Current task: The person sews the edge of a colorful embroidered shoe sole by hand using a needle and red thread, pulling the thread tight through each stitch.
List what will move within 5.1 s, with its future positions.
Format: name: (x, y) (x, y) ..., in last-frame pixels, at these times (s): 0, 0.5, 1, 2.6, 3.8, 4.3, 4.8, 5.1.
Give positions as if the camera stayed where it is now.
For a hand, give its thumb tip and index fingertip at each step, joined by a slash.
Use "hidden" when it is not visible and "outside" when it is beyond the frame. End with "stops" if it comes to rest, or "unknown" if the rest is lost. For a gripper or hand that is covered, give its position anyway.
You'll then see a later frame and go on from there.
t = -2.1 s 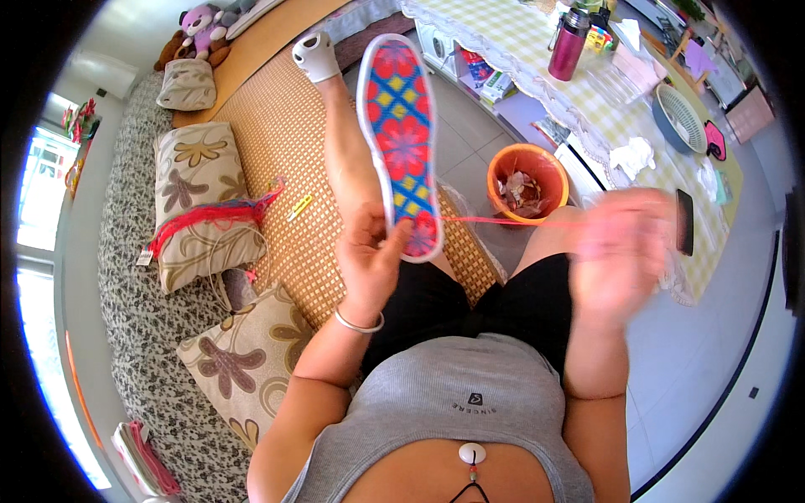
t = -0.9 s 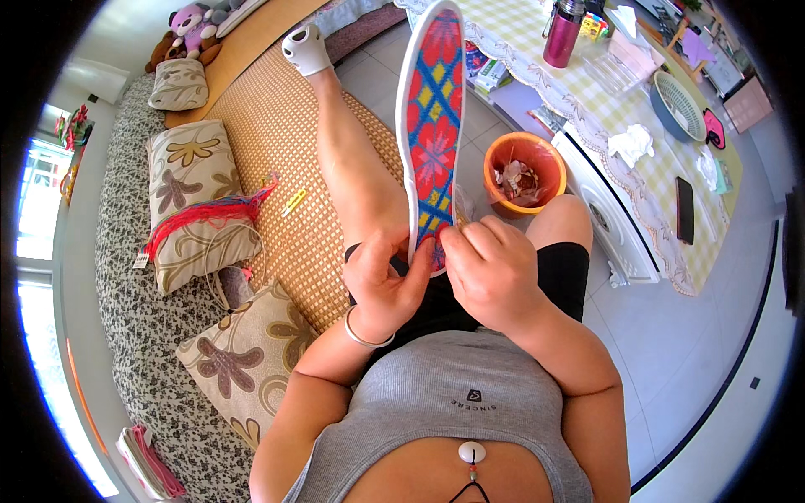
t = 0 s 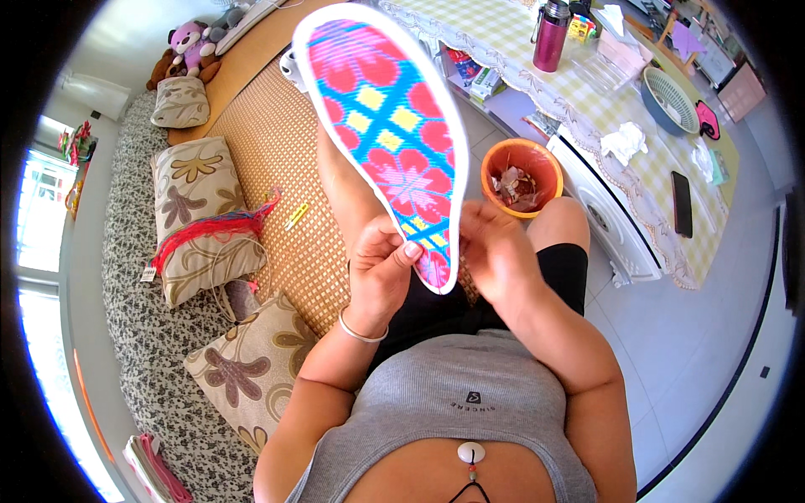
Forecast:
colorful embroidered insole: (398, 161) (340, 165) (356, 168) (385, 154) (398, 155) (429, 158) (373, 163) (378, 158)
sewing needle with red thread: (459, 224) (473, 216) (399, 251) (512, 204) (431, 237) (446, 264) (458, 288) (451, 238)
left hand: (416, 245)/(410, 226) (350, 219)/(376, 208) (379, 222)/(399, 224) (398, 231)/(387, 222) (414, 249)/(400, 242) (414, 254)/(404, 247) (411, 248)/(402, 227) (412, 244)/(408, 222)
right hand: (466, 207)/(455, 208) (566, 178)/(562, 166) (420, 256)/(419, 248) (667, 183)/(661, 173) (443, 254)/(444, 238) (445, 254)/(446, 247) (445, 239)/(433, 238) (465, 210)/(453, 215)

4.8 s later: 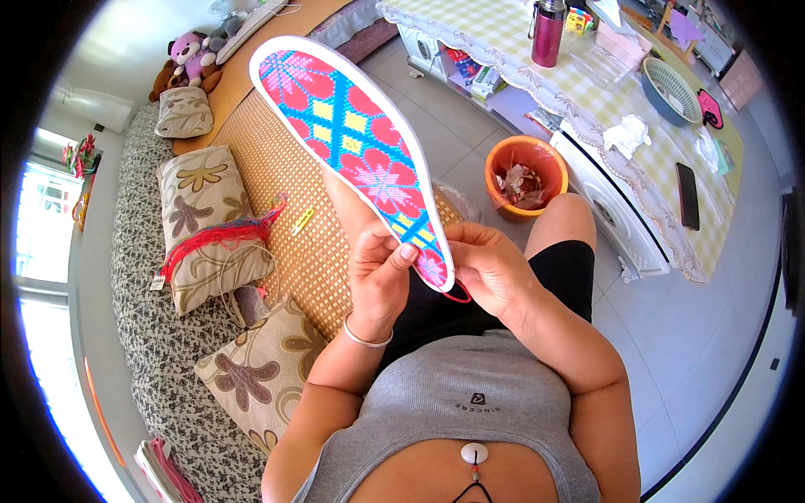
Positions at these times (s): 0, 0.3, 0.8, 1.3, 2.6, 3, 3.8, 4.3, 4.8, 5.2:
colorful embroidered insole: (371, 167) (376, 162) (361, 193) (344, 175) (388, 167) (388, 163) (404, 168) (387, 167) stops
sewing needle with red thread: (460, 289) (452, 239) (460, 257) (458, 233) (420, 241) (429, 237) (423, 246) (483, 214) (438, 236) (437, 236)
left hand: (412, 251)/(402, 230) (412, 247)/(408, 225) (414, 250)/(409, 239) (369, 225)/(385, 220) (392, 246)/(399, 228) (407, 240)/(397, 227) (431, 242)/(421, 221) (421, 239)/(406, 216) (425, 245)/(405, 224) (427, 247)/(409, 229)
right hand: (445, 240)/(434, 240) (465, 211)/(453, 216) (472, 199)/(466, 203) (538, 180)/(533, 172) (434, 242)/(433, 234) (448, 232)/(448, 218) (448, 262)/(451, 254) (508, 212)/(512, 197) (456, 250)/(454, 233) (455, 250)/(455, 237)

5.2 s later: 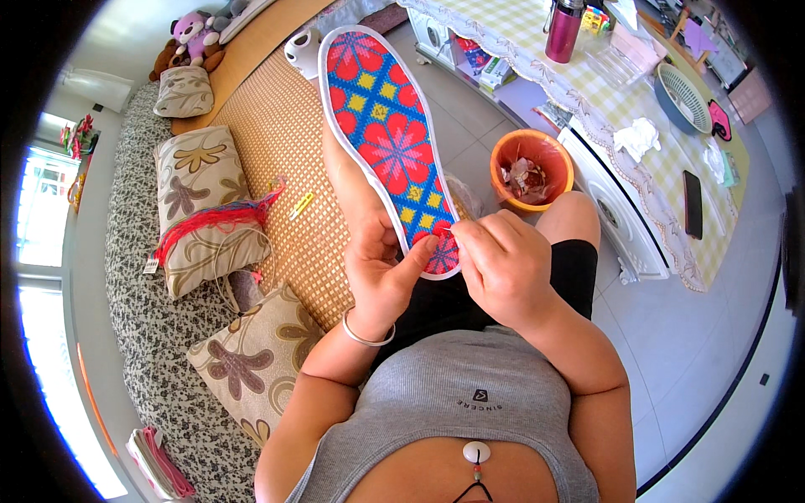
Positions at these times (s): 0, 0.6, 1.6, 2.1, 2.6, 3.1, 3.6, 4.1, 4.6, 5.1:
colorful embroidered insole: (394, 151) (402, 148) (330, 157) (355, 162) (358, 164) (357, 165) (386, 158) (389, 152) (377, 146) (391, 149)
sewing needle with red thread: (447, 230) (451, 233) (487, 217) (402, 249) (395, 252) (396, 253) (423, 236) (431, 232) (533, 197) (441, 228)
left hand: (434, 240)/(416, 221) (431, 245)/(419, 227) (364, 230)/(379, 212) (382, 232)/(397, 226) (383, 223)/(402, 225) (385, 223)/(401, 225) (401, 241)/(407, 217) (422, 238)/(408, 220) (398, 223)/(388, 213) (420, 232)/(405, 217)
right hand: (464, 245)/(465, 232) (464, 245)/(471, 242) (573, 167)/(563, 168) (431, 250)/(429, 243) (421, 264)/(419, 251) (422, 264)/(421, 253) (442, 241)/(441, 229) (451, 235)/(449, 221) (676, 166)/(674, 147) (460, 242)/(459, 224)

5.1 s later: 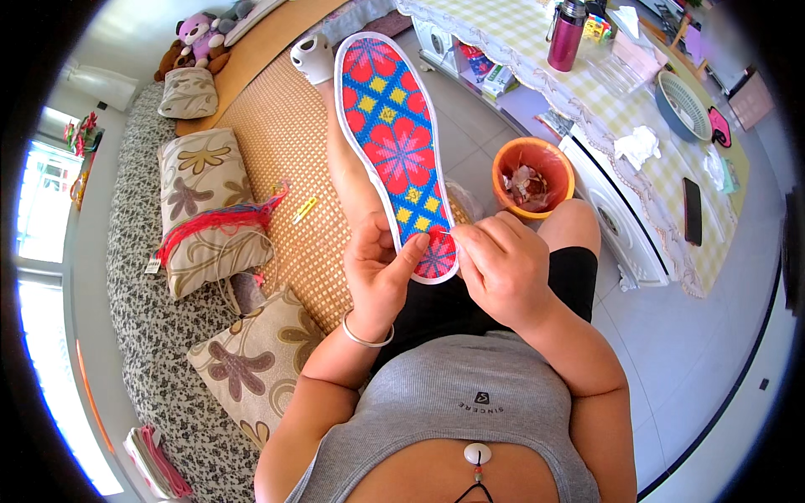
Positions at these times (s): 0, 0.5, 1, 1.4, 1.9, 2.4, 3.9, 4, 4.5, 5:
colorful embroidered insole: (398, 156) (421, 153) (409, 150) (383, 167) (310, 171) (360, 165) (378, 154) (348, 153) (399, 151) (399, 149)
sewing needle with red thread: (445, 234) (448, 238) (449, 233) (472, 221) (498, 207) (401, 252) (487, 222) (538, 201) (447, 232) (449, 231)
left hand: (425, 237)/(410, 223) (428, 248)/(417, 236) (428, 248)/(414, 232) (423, 249)/(416, 226) (333, 213)/(347, 210) (387, 224)/(400, 230) (398, 227)/(388, 216) (379, 220)/(370, 213) (421, 235)/(408, 224) (422, 237)/(409, 227)
right hand: (463, 247)/(463, 230) (461, 254)/(462, 245) (461, 243)/(465, 223) (460, 241)/(451, 242) (629, 172)/(623, 163) (423, 262)/(423, 250) (590, 196)/(579, 181) (691, 191)/(682, 174) (466, 246)/(466, 229) (465, 245)/(466, 229)

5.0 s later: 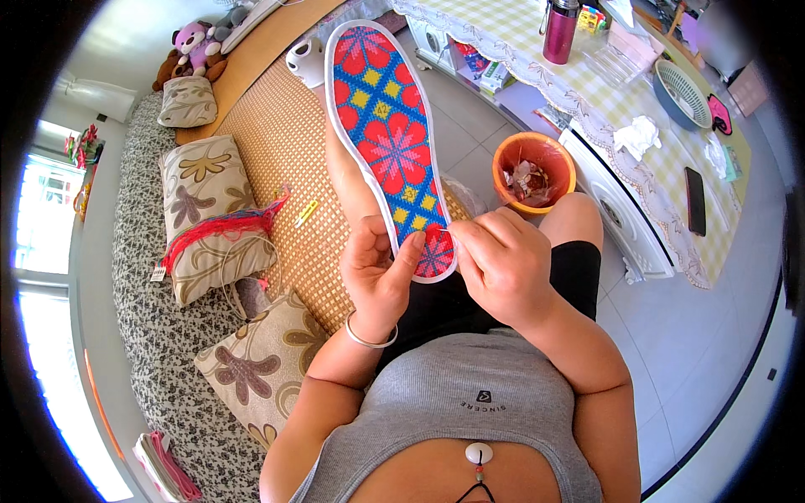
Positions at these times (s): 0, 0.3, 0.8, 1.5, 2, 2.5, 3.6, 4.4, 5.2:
colorful embroidered insole: (391, 150) (392, 149) (415, 146) (388, 156) (378, 170) (348, 163) (384, 170) (416, 157) (383, 159)
sewing needle with red thread: (444, 230) (445, 230) (448, 232) (434, 294) (461, 238) (501, 208) (404, 250) (435, 239) (440, 238)
left hand: (418, 237)/(405, 228) (419, 238)/(406, 229) (419, 244)/(409, 235) (421, 243)/(412, 229) (423, 254)/(416, 240) (357, 226)/(370, 218) (395, 239)/(411, 229) (425, 242)/(415, 230) (407, 240)/(396, 230)
right hand: (462, 243)/(461, 227) (463, 243)/(463, 228) (462, 248)/(466, 242) (461, 228)/(449, 232) (471, 206)/(461, 212) (639, 170)/(631, 166) (426, 258)/(423, 248) (454, 252)/(455, 242) (461, 249)/(460, 237)

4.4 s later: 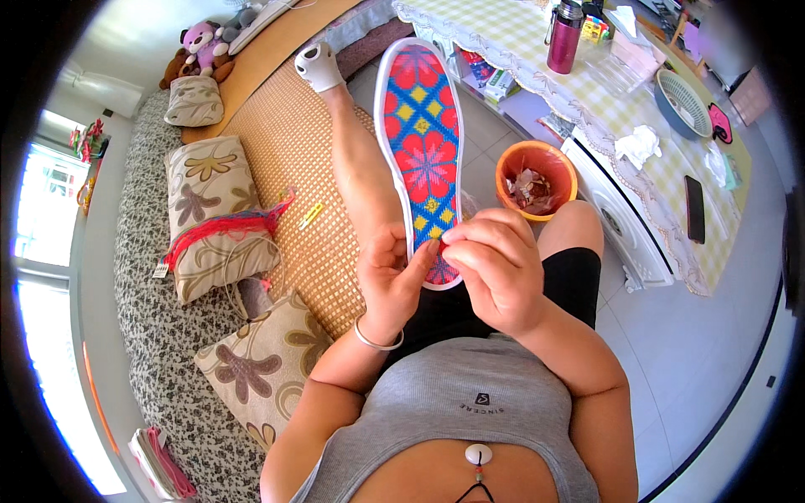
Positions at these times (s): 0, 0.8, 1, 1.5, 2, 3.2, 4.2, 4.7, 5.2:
colorful embroidered insole: (424, 161) (392, 162) (392, 160) (410, 158) (415, 153) (371, 176) (395, 169) (399, 162) (393, 166)
sewing needle with red thread: (441, 240) (446, 240) (444, 238) (444, 242) (445, 237) (434, 243) (420, 252) (443, 239) (471, 223)
left hand: (430, 244)/(421, 232) (413, 241)/(403, 231) (417, 243)/(404, 235) (422, 252)/(408, 245) (415, 251)/(407, 242) (385, 226)/(399, 236) (402, 240)/(408, 230) (418, 243)/(408, 231) (407, 237)/(400, 228)
right hand: (459, 253)/(461, 243) (466, 251)/(465, 239) (462, 252)/(463, 240) (460, 261)/(459, 247) (458, 254)/(459, 232) (464, 237)/(466, 225) (435, 257)/(434, 247) (462, 237)/(464, 229) (577, 205)/(570, 201)

